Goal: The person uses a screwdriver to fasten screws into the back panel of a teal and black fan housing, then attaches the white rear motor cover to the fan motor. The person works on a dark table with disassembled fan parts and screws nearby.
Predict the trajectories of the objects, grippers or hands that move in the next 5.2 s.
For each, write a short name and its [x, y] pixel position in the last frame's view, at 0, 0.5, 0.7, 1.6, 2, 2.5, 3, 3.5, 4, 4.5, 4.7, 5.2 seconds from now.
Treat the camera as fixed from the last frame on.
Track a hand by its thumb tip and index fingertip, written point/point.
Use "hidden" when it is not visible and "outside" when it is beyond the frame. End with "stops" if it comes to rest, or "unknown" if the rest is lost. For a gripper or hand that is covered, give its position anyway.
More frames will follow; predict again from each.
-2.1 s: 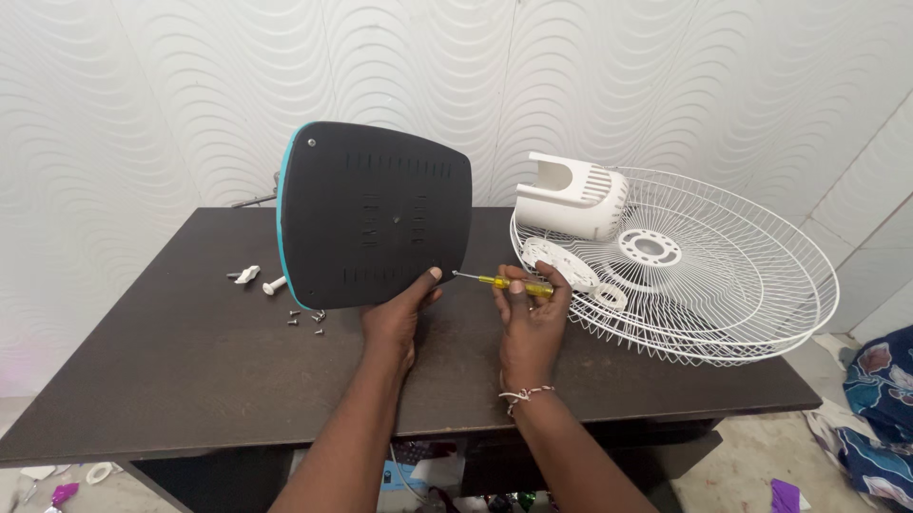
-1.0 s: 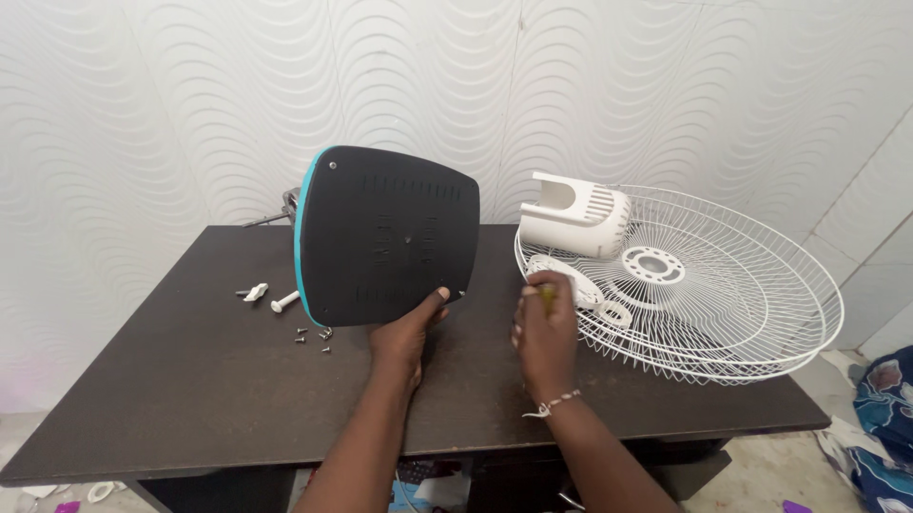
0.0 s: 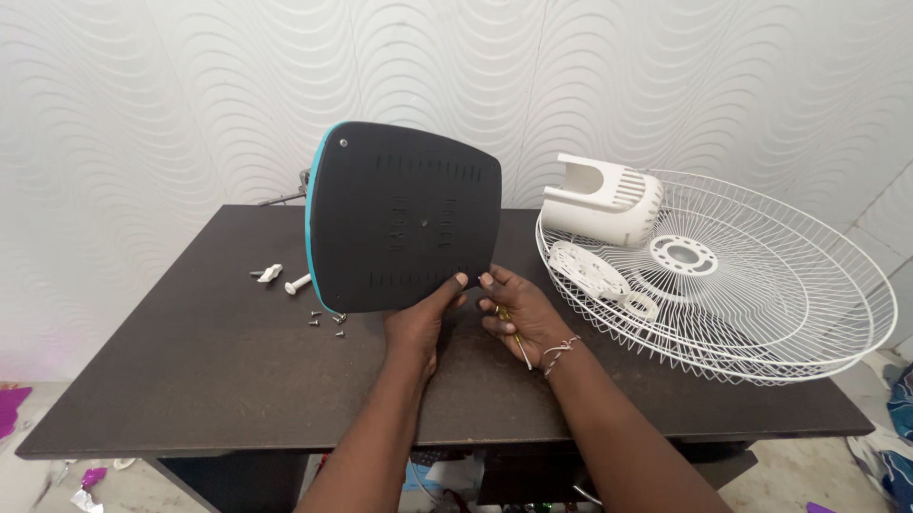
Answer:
yellow-handled screwdriver: [509, 328] [509, 318] [506, 310] [510, 306] [510, 306] [507, 304] [510, 307] [509, 306] [509, 303] [512, 324] [514, 321] [514, 317]

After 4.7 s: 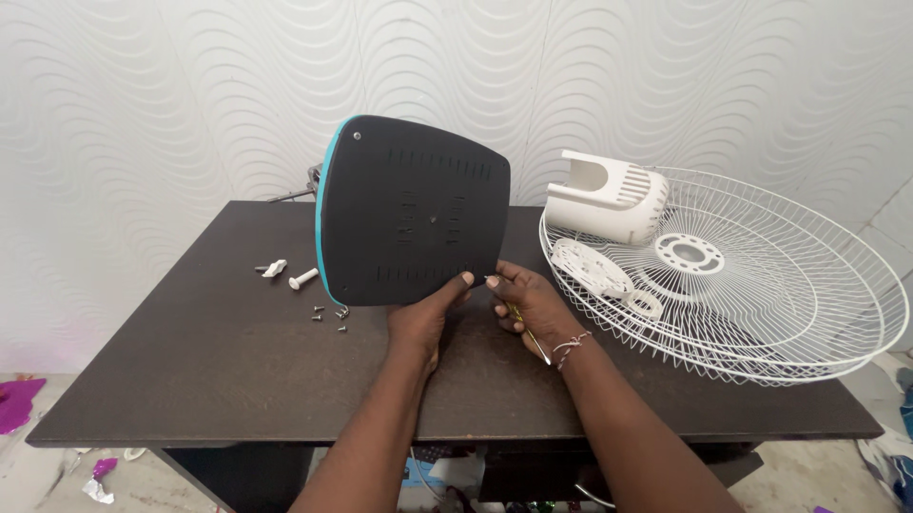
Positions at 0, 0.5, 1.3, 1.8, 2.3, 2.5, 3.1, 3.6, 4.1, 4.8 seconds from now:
yellow-handled screwdriver: [519, 319] [520, 315] [519, 320] [523, 328] [522, 330] [519, 329] [549, 370] [527, 312] [526, 305] [524, 305]
right hand: [488, 279]/[476, 264] [487, 283]/[474, 263] [485, 281]/[473, 264] [489, 283]/[476, 272] [486, 286]/[482, 274] [496, 288]/[490, 282] [566, 386]/[588, 367] [533, 325]/[536, 305] [524, 313]/[529, 301] [525, 316]/[531, 301]

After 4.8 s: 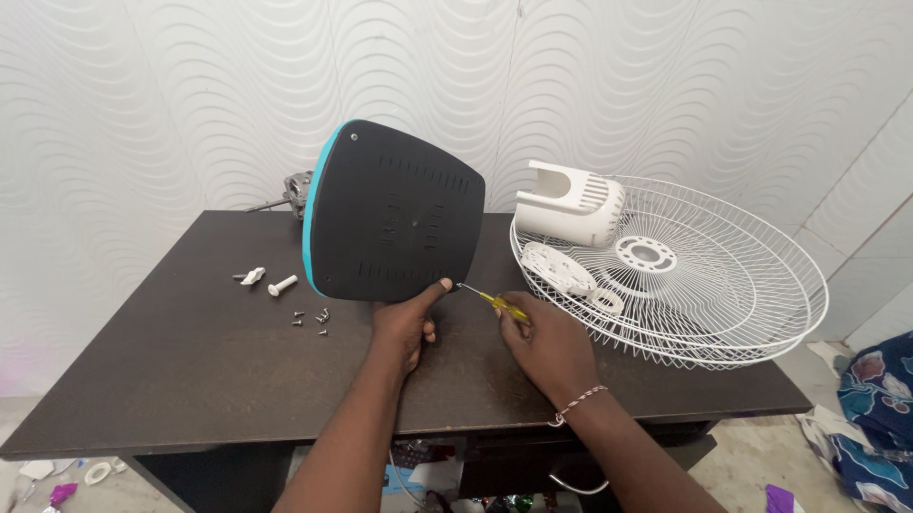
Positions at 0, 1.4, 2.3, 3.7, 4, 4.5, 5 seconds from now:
teal and black fan base with motor: [394, 212] [399, 212] [398, 210] [405, 211] [405, 210] [414, 213] [419, 219]
left hand: [448, 285]/[413, 282] [448, 284]/[411, 281] [449, 283]/[416, 275] [450, 288]/[415, 278] [451, 286]/[421, 277] [456, 289]/[427, 281] [458, 294]/[441, 287]
right hand: [499, 314]/[504, 300] [498, 295]/[516, 325] [491, 299]/[507, 298] [492, 295]/[485, 316] [482, 304]/[493, 302] [481, 297]/[493, 311] [497, 293]/[491, 305]

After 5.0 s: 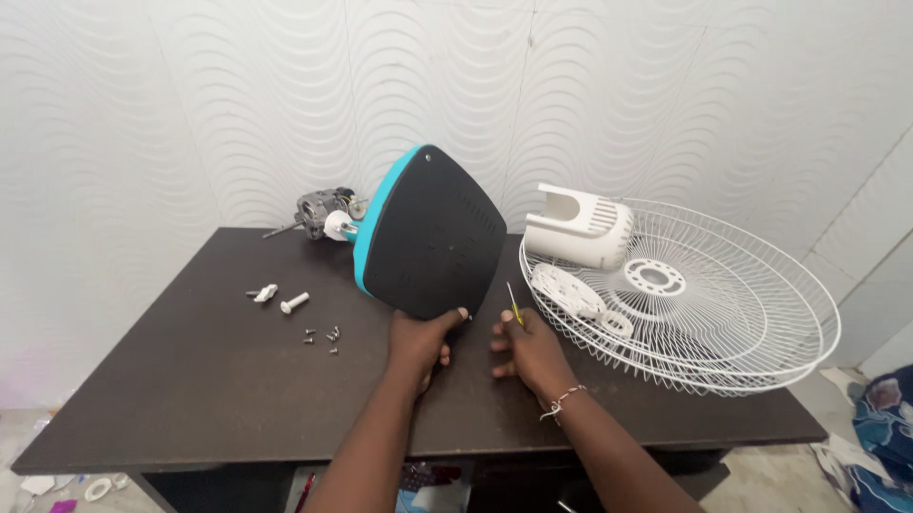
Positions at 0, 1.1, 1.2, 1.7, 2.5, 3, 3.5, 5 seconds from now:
teal and black fan base with motor: [428, 237] [434, 247] [433, 248] [435, 254] [428, 259] stops
yellow-handled screwdriver: [518, 315] [499, 290] [498, 291] [498, 292] [474, 217] [474, 209] [475, 208] [463, 199]
small silver screw: [428, 158] [428, 158] [428, 158] [428, 158] [428, 158] [428, 171] [428, 173] [428, 181]
left hand: [465, 311]/[448, 304] [410, 269]/[377, 277] [405, 246]/[363, 254] [438, 197]/[412, 154] [434, 205]/[414, 167] [433, 205]/[415, 171] [432, 203]/[416, 170] [432, 206]/[417, 186]
right hand: [503, 311]/[497, 322] [483, 280]/[493, 297] [482, 280]/[494, 299] [478, 282]/[484, 301] [473, 226]/[469, 200] [468, 220]/[465, 196] [469, 218]/[465, 195] [470, 198]/[466, 201]

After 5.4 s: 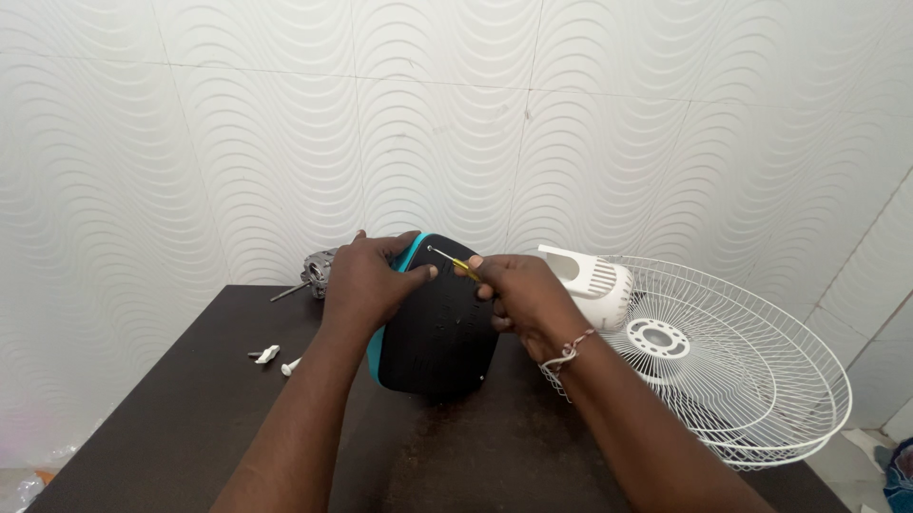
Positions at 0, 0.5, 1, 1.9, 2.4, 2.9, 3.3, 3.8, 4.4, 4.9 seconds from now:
teal and black fan base with motor: [431, 319] [432, 312] [421, 348] [438, 333] stops
yellow-handled screwdriver: [466, 269] [453, 350] [435, 392] [399, 458] [386, 447] [362, 442] [365, 443] [373, 452] stops
small silver screw: [429, 248] [403, 317] [403, 317] [403, 317] [403, 317] [403, 317] [403, 317] [403, 317] [403, 317] hidden
small silver screw: hidden hidden hidden hidden hidden hidden hidden [419, 417] [456, 427] [452, 433]
left hand: [432, 272]/[420, 242] [412, 266]/[404, 232] [399, 267]/[407, 273] [306, 362]/[306, 347] [325, 405]/[331, 388] [331, 400]/[326, 389] [317, 382]/[316, 378] [409, 397]/[402, 390] [415, 404]/[410, 393] [440, 299]/[430, 290]
right hand: [470, 257]/[462, 278] [447, 361]/[456, 350] [431, 404]/[436, 379] [408, 477]/[411, 459] [408, 481]/[417, 467] [404, 478]/[405, 467] [413, 464]/[414, 454] [429, 424]/[436, 398] [482, 377]/[468, 381] [454, 443]/[458, 436]

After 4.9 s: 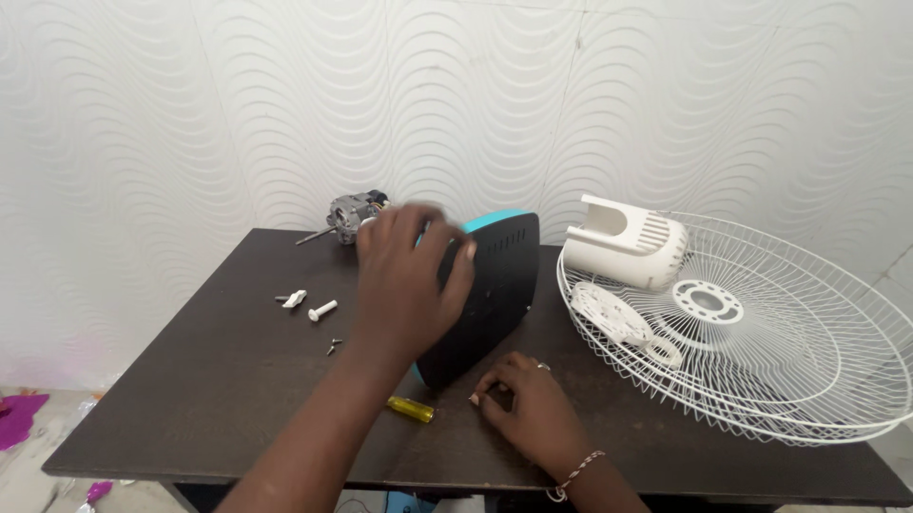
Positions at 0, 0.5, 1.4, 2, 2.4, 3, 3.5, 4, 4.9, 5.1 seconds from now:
teal and black fan base with motor: [485, 294] [472, 297] [461, 307] stops
yellow-handled screwdriver: [399, 405] [399, 405] [399, 405] [399, 405] [399, 405] [399, 405] hidden hidden [558, 263] [555, 262]
small silver screw: [475, 393] [500, 349] [526, 230] stops
left hand: [468, 255]/[458, 244] [511, 227]/[505, 205] [495, 239]/[510, 215] [493, 241]/[511, 216] [495, 242]/[512, 217] [492, 244]/[509, 219] stops
right hand: [477, 402]/[481, 396] [499, 355]/[500, 346] [530, 232]/[523, 230] [525, 226]/[519, 231] [527, 230]/[524, 234] [520, 247]/[541, 232] [383, 436]/[385, 413] [412, 440]/[384, 404] [564, 282]/[561, 253] [560, 280]/[558, 252]

